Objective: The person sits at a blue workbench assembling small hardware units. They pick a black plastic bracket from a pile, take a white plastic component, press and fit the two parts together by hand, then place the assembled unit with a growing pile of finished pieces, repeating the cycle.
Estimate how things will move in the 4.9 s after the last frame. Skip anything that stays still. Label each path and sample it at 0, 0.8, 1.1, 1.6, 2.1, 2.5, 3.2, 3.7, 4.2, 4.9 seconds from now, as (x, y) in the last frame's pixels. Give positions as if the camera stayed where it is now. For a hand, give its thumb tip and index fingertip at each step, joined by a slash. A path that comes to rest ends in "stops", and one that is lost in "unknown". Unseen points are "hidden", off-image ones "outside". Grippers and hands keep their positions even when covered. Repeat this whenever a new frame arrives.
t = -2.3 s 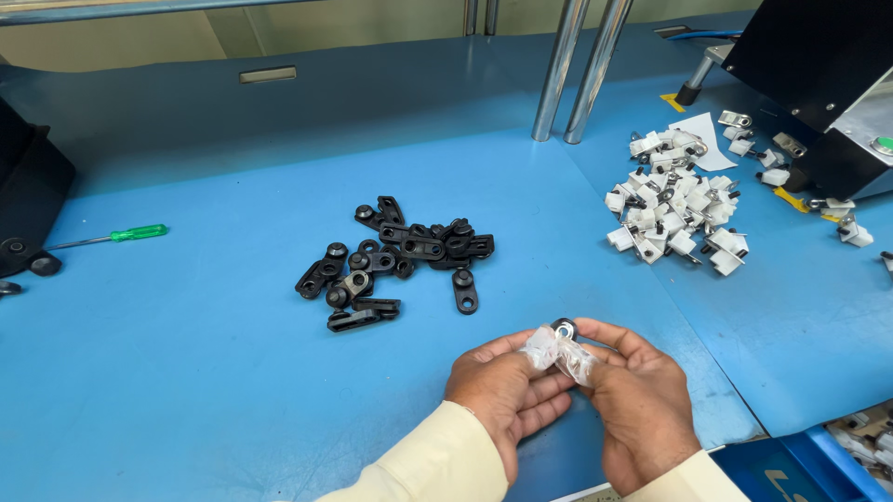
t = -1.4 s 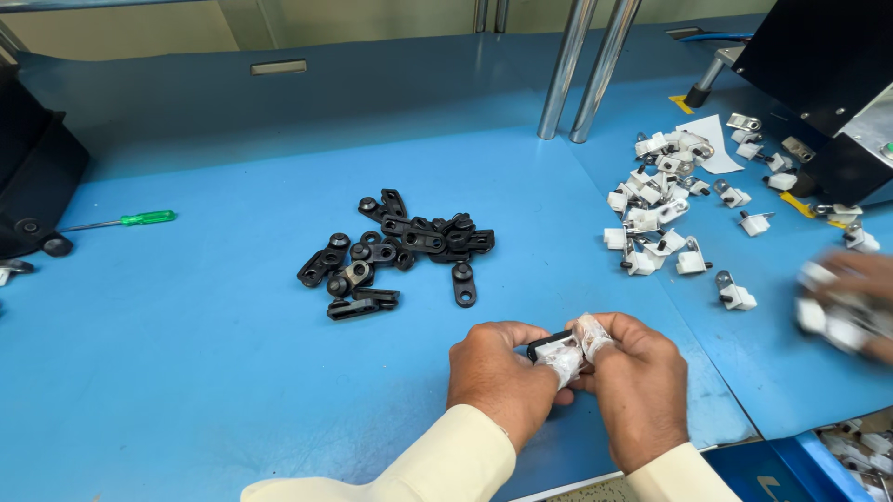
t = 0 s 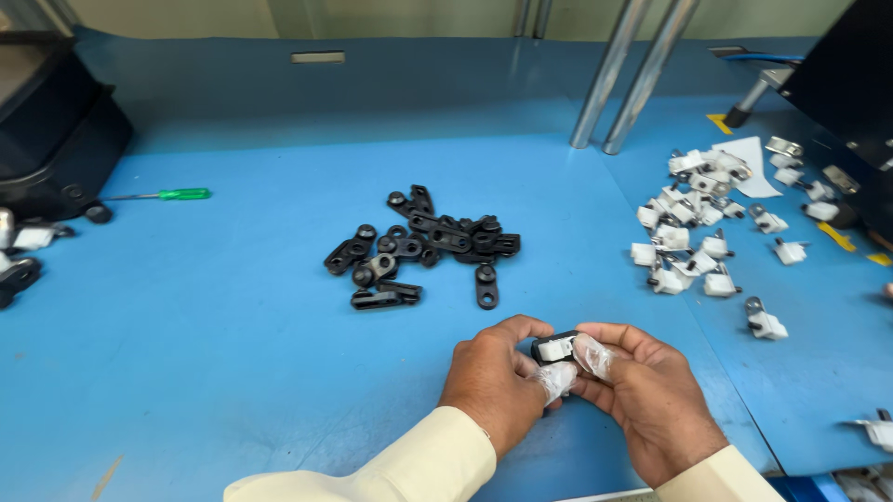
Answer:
black bracket with white insert: (555, 349) (50, 243) (70, 244) stops
black plastic bracket: (405, 205) (405, 205) (405, 205) (398, 202) (365, 198) (458, 337) (445, 354) (446, 364) (466, 361) (510, 367)
white plastic component with metal tab: (643, 254) (643, 254) (643, 254) (643, 254) (615, 243) (571, 286) (562, 302) (561, 297) (574, 311) (520, 348)
left hand: (553, 379)/(545, 334) (42, 299)/(36, 273) (231, 249)/(226, 221) (391, 207)/(396, 185) (356, 207)/(351, 185) (432, 339)/(446, 316) (432, 364)/(419, 354) (423, 380)/(436, 348) (450, 357)/(443, 346) (492, 354)/(484, 358)
right hand: (584, 336)/(574, 339) (619, 317)/(613, 296) (641, 260)/(651, 234) (677, 258)/(668, 238) (614, 250)/(612, 222) (568, 291)/(569, 262) (575, 319)/(573, 276) (577, 318)/(570, 277) (596, 328)/(593, 292) (540, 364)/(534, 332)

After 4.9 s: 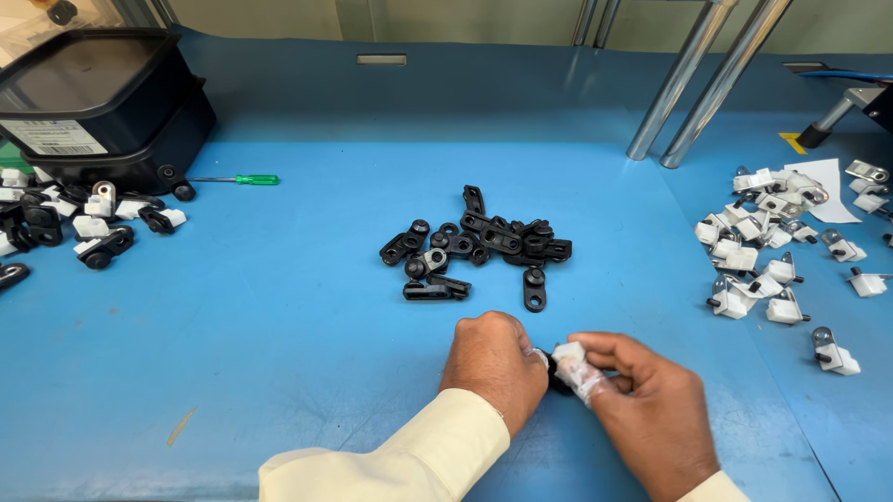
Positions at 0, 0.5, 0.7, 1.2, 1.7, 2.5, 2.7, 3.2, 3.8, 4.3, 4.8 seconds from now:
black plastic bracket: (553, 374) (550, 377) (550, 378) (547, 381) (541, 378) (532, 375) (533, 373) (527, 373) (524, 371) (521, 370) (515, 358)
white plastic component with metal tab: (568, 356) (553, 365) (549, 363) (555, 354) (548, 356) (540, 354) (541, 354) (536, 354) stops
left hand: (533, 360)/(524, 363) (528, 357)/(524, 364) (527, 364)/(523, 358) (523, 371)/(519, 363) (519, 367)/(513, 363) (517, 373)/(518, 354) (518, 389)/(521, 352) (516, 377)/(504, 366) (522, 376)/(503, 371) (505, 381)/(498, 374) (517, 388)/(499, 350)
right hand: (581, 375)/(576, 342) (567, 385)/(555, 339) (561, 384)/(548, 340) (571, 369)/(556, 343) (565, 382)/(553, 345) (548, 372)/(542, 335) (558, 366)/(543, 340) (550, 353)/(534, 338) (534, 363)/(528, 332) (528, 361)/(527, 333) (543, 352)/(530, 349)

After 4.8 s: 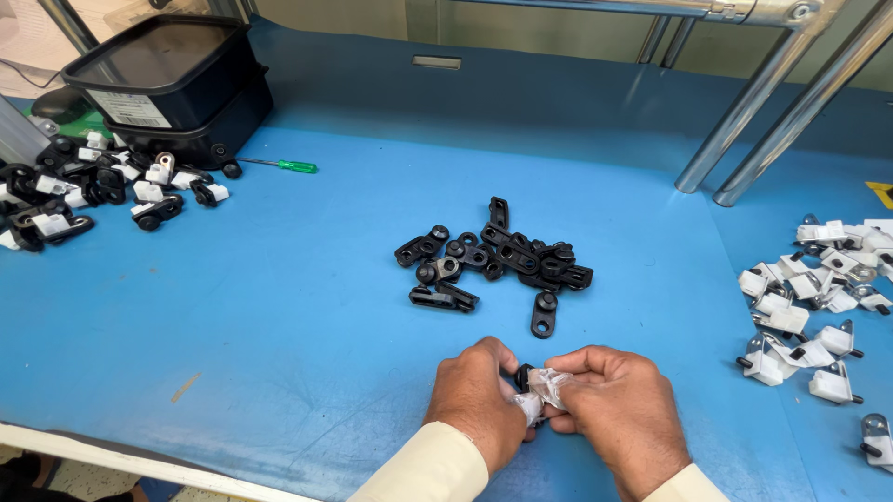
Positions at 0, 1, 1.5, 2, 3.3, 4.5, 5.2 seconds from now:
black plastic bracket: (526, 381) (534, 396) (536, 398) (519, 381) (453, 354) (476, 328) (449, 305)
white plastic component with metal tab: (539, 382) (534, 380) (535, 382) (531, 376) (458, 344) (482, 318) (454, 303)
left hand: (522, 412)/(511, 370) (511, 382)/(507, 378) (517, 403)/(516, 388) (520, 401)/(509, 364) (442, 381)/(444, 336) (461, 353)/(460, 310) (450, 331)/(437, 297)
right hand: (557, 380)/(544, 374) (552, 381)/(538, 369) (542, 372)/(540, 367) (560, 367)/(547, 365) (487, 336)/(474, 344) (511, 325)/(494, 324) (494, 315)/(480, 319)

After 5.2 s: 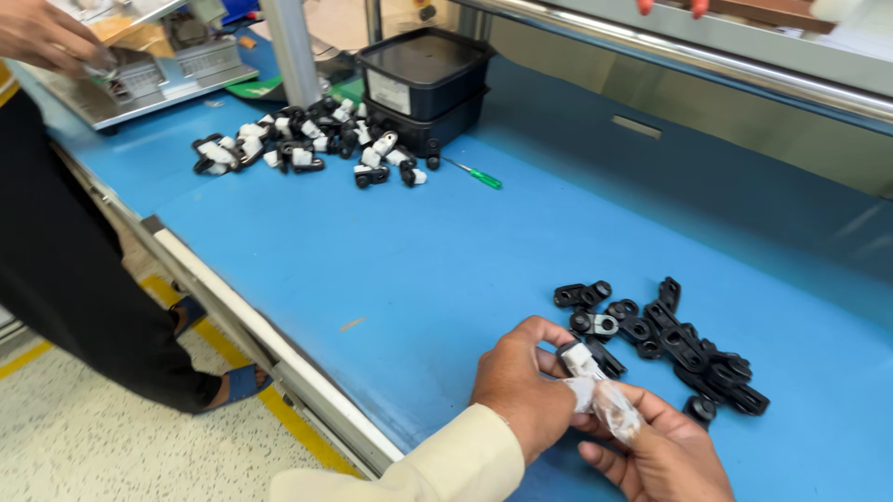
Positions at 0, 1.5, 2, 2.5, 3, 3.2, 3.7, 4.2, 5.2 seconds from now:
black plastic bracket: (575, 363) (673, 447) (671, 450) (663, 489) outside outside outside outside (601, 444)
white plastic component with metal tab: (580, 363) (675, 442) (680, 453) (673, 487) outside outside outside outside (609, 453)
left hand: (577, 390)/(573, 350) (666, 444)/(664, 438) (660, 466)/(672, 445) (668, 495)/(679, 474) outside outside outside/(720, 484) outside (601, 452)/(612, 435)
right hand: (613, 393)/(592, 389) (722, 472)/(692, 466) (712, 493)/(686, 475) outside outside outside outside outside (644, 483)/(629, 453)

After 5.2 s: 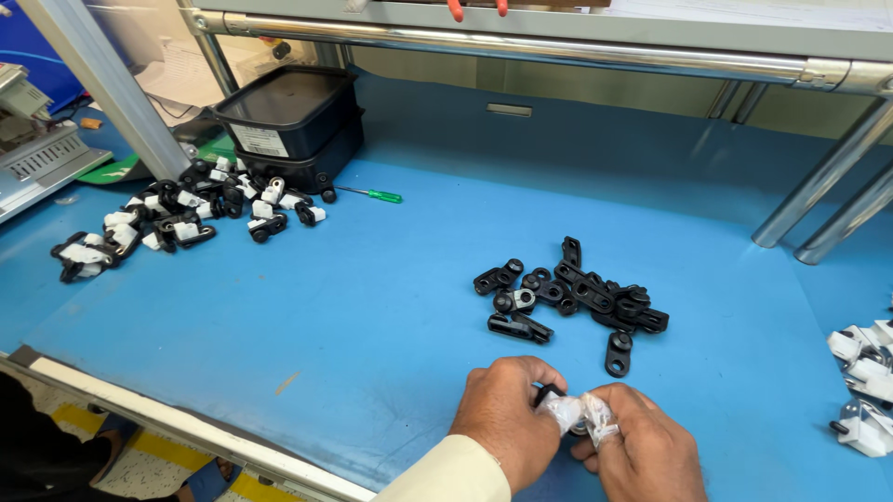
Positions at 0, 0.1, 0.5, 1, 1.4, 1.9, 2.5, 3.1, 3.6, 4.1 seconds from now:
black plastic bracket: (557, 404) (548, 400) (548, 402) (533, 368) (505, 323) (504, 341) (501, 342) (502, 352) (512, 355) (519, 351)
white plastic component with metal tab: (565, 410) (557, 407) (555, 407) (546, 363) (507, 320) (507, 341) (505, 342) (512, 352) (516, 357) (525, 357)
left hand: (554, 412)/(560, 393) (548, 408)/(554, 385) (549, 409)/(550, 389) (548, 370)/(527, 364) (498, 324)/(491, 323) (502, 347)/(493, 333) (499, 352)/(486, 345) (503, 365)/(492, 352) (515, 362)/(501, 367) (506, 362)/(508, 360)
right hand: (604, 424)/(585, 402) (594, 423)/(574, 403) (584, 399)/(569, 401) (567, 361)/(559, 343) (556, 307)/(532, 299) (534, 336)/(526, 339) (527, 332)/(512, 347) (534, 348)/(519, 337) (542, 321)/(524, 346) (543, 348)/(527, 341)

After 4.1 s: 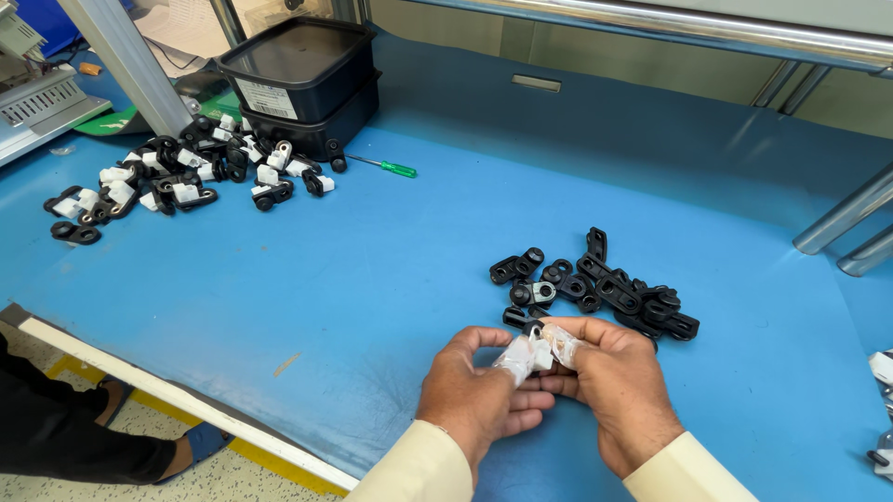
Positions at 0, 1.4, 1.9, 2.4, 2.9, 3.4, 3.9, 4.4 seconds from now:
black plastic bracket: (533, 343) (394, 307) (201, 198) hidden hidden hidden hidden hidden
white plastic component with metal tab: (539, 350) (396, 301) (216, 201) hidden hidden hidden hidden hidden
left hand: (517, 353)/(519, 350) (357, 331)/(373, 296) (294, 286)/(270, 249) (380, 366)/(391, 307) (406, 374)/(418, 313) (414, 374)/(420, 313) (413, 364)/(420, 308) (436, 359)/(431, 313)
right hand: (556, 340)/(539, 332) (540, 383)/(525, 381) (569, 475)/(556, 455) unknown

